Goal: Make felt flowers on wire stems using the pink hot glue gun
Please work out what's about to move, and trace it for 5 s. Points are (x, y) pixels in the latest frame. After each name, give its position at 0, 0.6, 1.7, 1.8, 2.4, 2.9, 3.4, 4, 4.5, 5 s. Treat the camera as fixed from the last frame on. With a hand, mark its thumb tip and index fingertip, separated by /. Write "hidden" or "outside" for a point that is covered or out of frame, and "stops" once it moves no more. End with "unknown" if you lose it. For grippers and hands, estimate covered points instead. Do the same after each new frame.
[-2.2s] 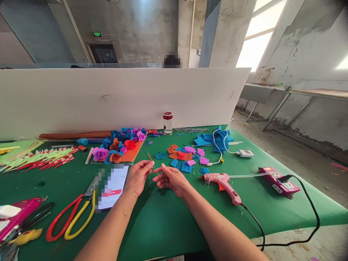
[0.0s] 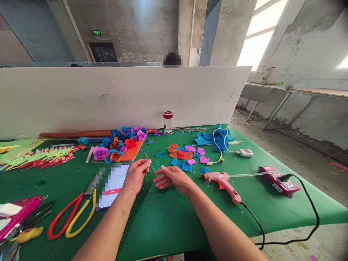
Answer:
wire stem with orange tip: (151, 165) (157, 170) (156, 151) (156, 152) (152, 175) (159, 178) hidden hidden hidden hidden
orange felt petal: hidden hidden (176, 176) (176, 176) (177, 175) (178, 186) (179, 212) (174, 208) stops
pink hot glue gun: (222, 181) (222, 181) (222, 181) (222, 181) (222, 181) (222, 181) (222, 181) (224, 179) (222, 184) (215, 193)
left hand: (151, 161)/(151, 163) (158, 164)/(156, 167) (157, 157)/(157, 157) (157, 160)/(158, 160) (163, 182)/(162, 184) (173, 186)/(171, 180) (178, 202)/(177, 205) (172, 199)/(172, 204) stops
right hand: (158, 167)/(154, 176) (156, 174)/(157, 178) (185, 146)/(183, 150) (183, 153)/(182, 154) (180, 168)/(178, 169) (180, 182)/(178, 175) (217, 183)/(213, 182) (224, 182)/(236, 190) (226, 184)/(222, 191) (220, 200)/(212, 196)

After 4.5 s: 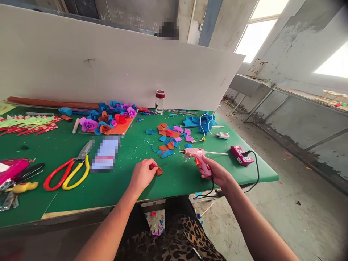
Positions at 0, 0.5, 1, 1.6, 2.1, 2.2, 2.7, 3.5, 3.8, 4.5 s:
pink hot glue gun: (198, 156) (192, 160) (183, 162) (179, 165) stops
right hand: (201, 156)/(197, 161) (194, 163)/(189, 163) (185, 165)/(180, 163) (182, 171)/(178, 167) stops

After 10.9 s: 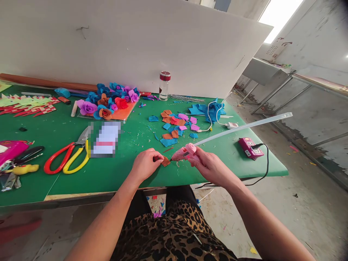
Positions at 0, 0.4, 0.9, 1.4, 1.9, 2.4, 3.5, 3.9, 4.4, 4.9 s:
wire stem with orange tip: (164, 152) hidden hidden hidden hidden (153, 105) (160, 120) stops
orange felt petal: (165, 162) (165, 161) (163, 160) (164, 148) (147, 126) (163, 114) stops
pink hot glue gun: (188, 154) (201, 152) (203, 144) stops
left hand: (161, 160)/(163, 162) (161, 158)/(162, 160) (159, 156)/(159, 158) (162, 142)/(160, 145) (145, 123)/(145, 126) (150, 111)/(152, 110) (160, 122)/(157, 125) stops
right hand: (192, 158)/(188, 157) (204, 152)/(198, 159) (202, 148)/(207, 154) (202, 142)/(208, 146) (149, 129)/(147, 129) (166, 114)/(163, 118) (165, 115)/(160, 121) (164, 114)/(158, 118) (166, 114)/(160, 120) (165, 114)/(158, 117)

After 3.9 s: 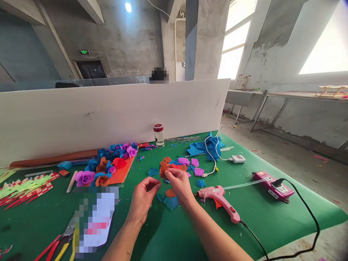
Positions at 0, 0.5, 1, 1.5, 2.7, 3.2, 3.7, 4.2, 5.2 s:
wire stem with orange tip: (163, 179) (164, 179) (164, 180) (164, 180) (156, 179) (154, 179) (153, 183) (154, 186) (155, 190)
orange felt petal: (164, 170) (165, 170) (165, 170) (164, 170) (157, 169) (155, 170) (152, 172) stops
left hand: (164, 183)/(161, 185) (165, 184)/(162, 186) (165, 184)/(162, 185) (165, 184)/(161, 186) (160, 180)/(158, 184) (151, 177)/(152, 176) stops
right hand: (166, 171)/(160, 177) (167, 170)/(163, 177) (167, 170)/(160, 174) (167, 170)/(163, 178) (155, 180)/(155, 180) (156, 180)/(156, 184) (154, 183)/(155, 186) stops

